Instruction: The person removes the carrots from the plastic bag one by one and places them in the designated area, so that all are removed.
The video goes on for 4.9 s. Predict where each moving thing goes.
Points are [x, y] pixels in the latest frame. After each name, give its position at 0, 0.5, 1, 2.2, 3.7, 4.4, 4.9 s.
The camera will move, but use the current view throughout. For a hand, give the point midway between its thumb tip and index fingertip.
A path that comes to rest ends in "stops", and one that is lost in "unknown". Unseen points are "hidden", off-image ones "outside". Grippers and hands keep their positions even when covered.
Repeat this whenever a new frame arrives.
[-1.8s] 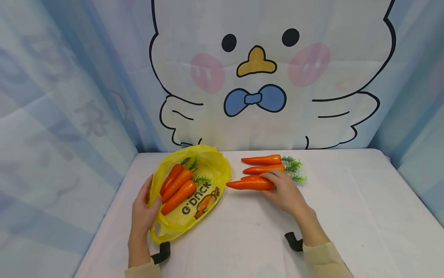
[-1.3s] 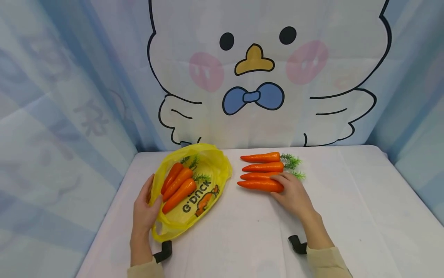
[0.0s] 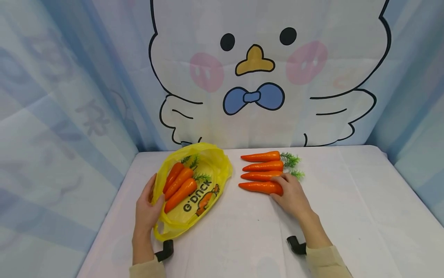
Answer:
orange carrot with green leaves: [182, 195] [182, 195] [182, 195] [182, 195] [181, 200] [186, 192] [204, 187]
right hand: [272, 186] [273, 184] [260, 178] [200, 181] [189, 191] [196, 185] [214, 182]

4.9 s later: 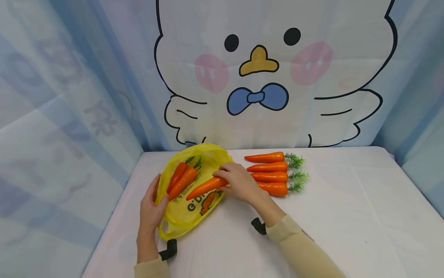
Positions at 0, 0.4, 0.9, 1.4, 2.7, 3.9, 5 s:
orange carrot with green leaves: [207, 187] [224, 185] [250, 181] [278, 172] [321, 157] [323, 165] [324, 167]
right hand: [218, 182] [234, 181] [258, 179] [288, 172] [328, 158] [330, 165] [327, 162]

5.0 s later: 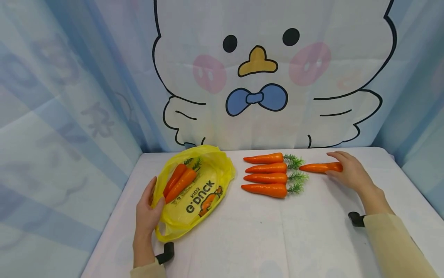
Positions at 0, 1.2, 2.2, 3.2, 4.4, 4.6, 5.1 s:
orange carrot with green leaves: [182, 184] [182, 184] [182, 184] [182, 184] [183, 189] [183, 188] [197, 185]
right hand: [327, 163] [278, 163] [215, 175] [188, 176] [191, 182] [193, 182] [208, 182]

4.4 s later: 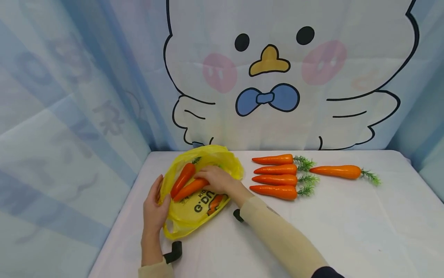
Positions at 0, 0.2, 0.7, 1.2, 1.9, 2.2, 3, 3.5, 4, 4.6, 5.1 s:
orange carrot with green leaves: [191, 188] [192, 187] [205, 186] [233, 178] [282, 178] [297, 178] [341, 178] [347, 182] [344, 186] stops
right hand: [199, 182] [201, 182] [216, 182] [243, 177] [291, 177] [305, 179] [348, 180] [354, 183] [350, 186] stops

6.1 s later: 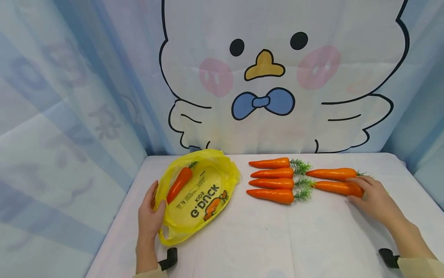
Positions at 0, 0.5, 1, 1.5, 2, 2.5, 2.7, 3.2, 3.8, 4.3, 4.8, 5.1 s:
orange carrot with green leaves: [180, 183] [180, 183] [180, 183] [180, 183] [180, 183] [180, 183] [180, 183] [180, 183] [179, 185] [179, 185] [183, 188] [183, 192]
right hand: [347, 189] [342, 182] [308, 177] [267, 177] [231, 181] [204, 183] [194, 184] [184, 181] [179, 183] [183, 183] [188, 182] [190, 184]

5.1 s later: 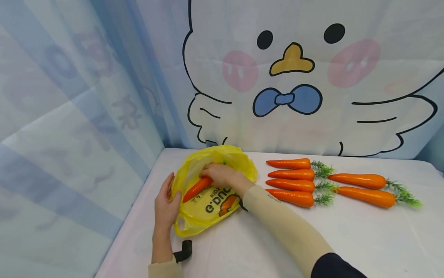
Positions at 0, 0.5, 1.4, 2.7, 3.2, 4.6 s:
orange carrot with green leaves: [199, 187] [200, 188] [227, 179] [311, 186] [354, 195] [367, 206]
right hand: [206, 179] [209, 182] [236, 179] [319, 188] [360, 198] [374, 207]

